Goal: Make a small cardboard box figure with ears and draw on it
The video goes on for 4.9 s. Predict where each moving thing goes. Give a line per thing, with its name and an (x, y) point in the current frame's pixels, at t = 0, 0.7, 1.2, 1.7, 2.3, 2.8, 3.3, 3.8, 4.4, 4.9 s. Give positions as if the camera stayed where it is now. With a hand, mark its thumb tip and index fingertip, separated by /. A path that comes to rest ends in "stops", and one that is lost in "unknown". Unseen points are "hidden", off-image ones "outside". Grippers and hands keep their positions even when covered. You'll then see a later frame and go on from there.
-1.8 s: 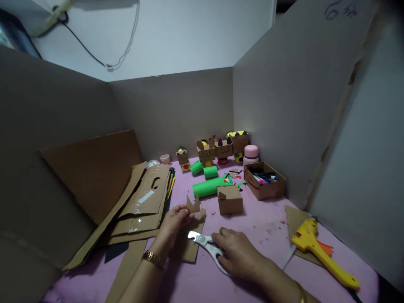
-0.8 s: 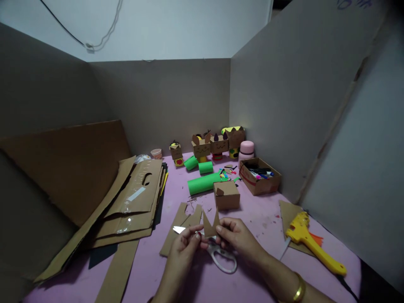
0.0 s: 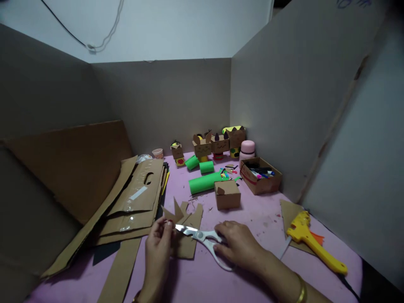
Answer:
white-handled scissors: (206, 237) (213, 223) (214, 222) (211, 223) (210, 230) (207, 228) (215, 228) (209, 234) (203, 252) (202, 260)
small two-pronged cardboard scrap: (174, 215) (160, 218) stops
cardboard sheet with U-shaped notch: (187, 237) (187, 233) (181, 226) (158, 214) (160, 214) (173, 227) (187, 229) (158, 221) (174, 226) (191, 235)
left hand: (174, 220)/(171, 218) (179, 228)/(172, 220) (176, 225)/(170, 220) (148, 221)/(144, 217) (154, 220)/(154, 218) (160, 220)/(160, 216) (171, 223)/(173, 219) (143, 222)/(143, 222) (163, 219)/(161, 219) (181, 224)/(181, 220)
right hand: (217, 247)/(215, 241) (214, 235)/(212, 221) (213, 235)/(212, 218) (212, 239)/(208, 218) (211, 242)/(208, 225) (210, 252)/(205, 224) (210, 242)/(214, 224) (211, 246)/(208, 229) (215, 244)/(213, 241) (224, 196)/(222, 187)

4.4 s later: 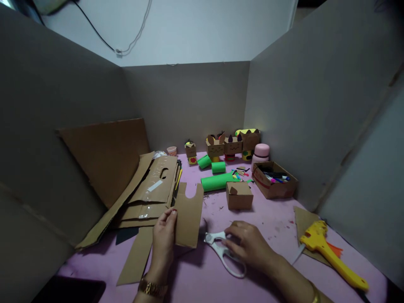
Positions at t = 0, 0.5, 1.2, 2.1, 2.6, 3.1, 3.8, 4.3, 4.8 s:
cardboard sheet with U-shaped notch: (187, 217) (203, 227) (215, 241) (220, 207) (220, 208) (211, 202) (216, 205) (214, 206) (213, 208)
small cardboard ear cutout: (233, 191) (234, 190) (228, 208) (213, 227) (212, 226) (202, 219) (208, 227) stops
left hand: (179, 210)/(176, 209) (195, 216)/(194, 213) (199, 218)/(204, 213) (215, 227)/(219, 223) (217, 230)/(220, 226) (206, 221)/(209, 216) (209, 224)/(209, 224) (208, 223)/(208, 224) unknown
right hand: (226, 239)/(223, 236) (236, 195)/(234, 186) (227, 208)/(229, 212) (215, 225)/(212, 227) (214, 226)/(215, 230) (212, 225)/(215, 235) (209, 228)/(209, 238) (211, 225)/(208, 238) (213, 224)/(210, 238)

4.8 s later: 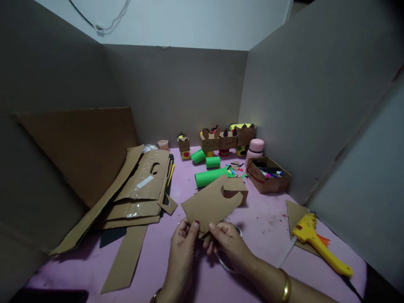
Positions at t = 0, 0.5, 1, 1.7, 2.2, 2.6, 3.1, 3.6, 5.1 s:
cardboard sheet with U-shaped notch: (210, 205) (193, 210) (196, 194) (188, 211) (186, 229) (186, 228) (205, 251) (206, 270) (216, 273)
small cardboard ear cutout: (203, 227) (212, 226) (202, 220) (213, 223) (215, 218) (214, 220) (210, 215) (204, 228) (203, 236)
right hand: (210, 222)/(206, 236) (212, 225)/(217, 229) (207, 224)/(201, 223) (215, 218)/(216, 217) (216, 214)/(212, 221) (216, 214)/(211, 218) (209, 225)/(209, 232) (210, 238)/(211, 244) (209, 245)/(211, 244)

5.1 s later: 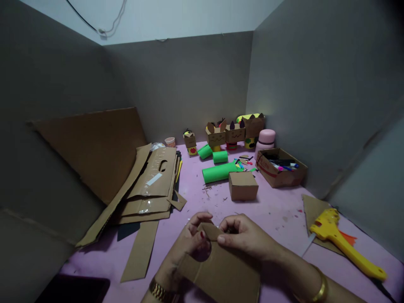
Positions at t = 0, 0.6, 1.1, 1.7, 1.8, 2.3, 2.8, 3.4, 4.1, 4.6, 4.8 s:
cardboard sheet with U-shaped notch: (225, 269) (227, 258) (225, 262) (224, 262) (224, 262) (225, 263) (226, 264) (227, 264) (225, 266) (227, 276) (226, 276)
small cardboard ear cutout: (211, 231) (213, 220) (213, 223) (213, 222) (213, 222) (213, 223) (212, 223) (212, 220) (211, 221) (209, 232) (209, 233)
left hand: (204, 234)/(209, 220) (205, 219)/(203, 209) (206, 218)/(206, 214) (206, 219)/(205, 216) (206, 218)/(204, 216) (206, 218)/(205, 215) (204, 218)/(206, 215) (209, 223)/(206, 214) (192, 211)/(197, 205) (211, 248)/(214, 232) (210, 248)/(215, 233)
right hand: (217, 242)/(220, 239) (219, 230)/(219, 233) (216, 229)/(217, 234) (215, 232)/(216, 233) (215, 234)/(215, 232) (216, 227)/(218, 233) (216, 227)/(218, 233) (216, 227)/(217, 231) (218, 231)/(221, 231) (218, 243)/(221, 240) (218, 244)/(222, 241)

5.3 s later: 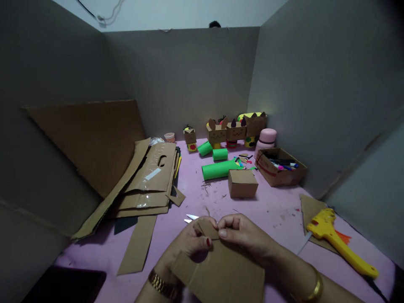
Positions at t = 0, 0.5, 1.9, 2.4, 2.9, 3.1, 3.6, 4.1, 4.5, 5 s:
cardboard sheet with U-shaped notch: (225, 270) (228, 273) (226, 267) (227, 273) (227, 269) (227, 269) (226, 269) (231, 278) stops
small cardboard ear cutout: (209, 229) (210, 230) (211, 225) (211, 228) (210, 227) (211, 227) (211, 227) (211, 238) (212, 239) (214, 237)
left hand: (211, 244)/(214, 230) (215, 247)/(219, 234) (215, 229)/(214, 231) (217, 232)/(213, 237) (215, 228)/(212, 232) (215, 228)/(212, 232) (215, 226)/(214, 231) (217, 254)/(217, 233) (217, 255)/(218, 237) (213, 233)/(216, 227)
right hand: (219, 236)/(221, 238) (217, 240)/(222, 239) (213, 232)/(219, 239) (212, 236)/(218, 241) (213, 232)/(218, 239) (212, 236)/(218, 239) (214, 237)/(220, 239) (215, 248)/(225, 247) (217, 249)/(226, 248) (218, 246)/(225, 245)

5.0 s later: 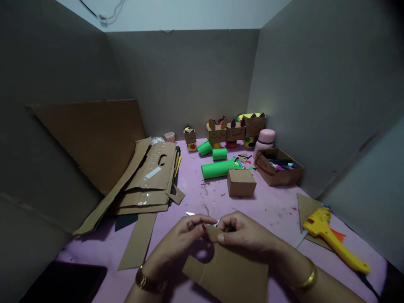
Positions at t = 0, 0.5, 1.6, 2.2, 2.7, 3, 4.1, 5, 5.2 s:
left hand: (212, 229)/(215, 225) (210, 221)/(214, 226) (209, 218)/(213, 222) (210, 217)/(207, 233) (209, 216)/(209, 230) (207, 214)/(209, 230) (217, 245)/(215, 228) (218, 241)/(215, 224) (205, 213)/(210, 221)

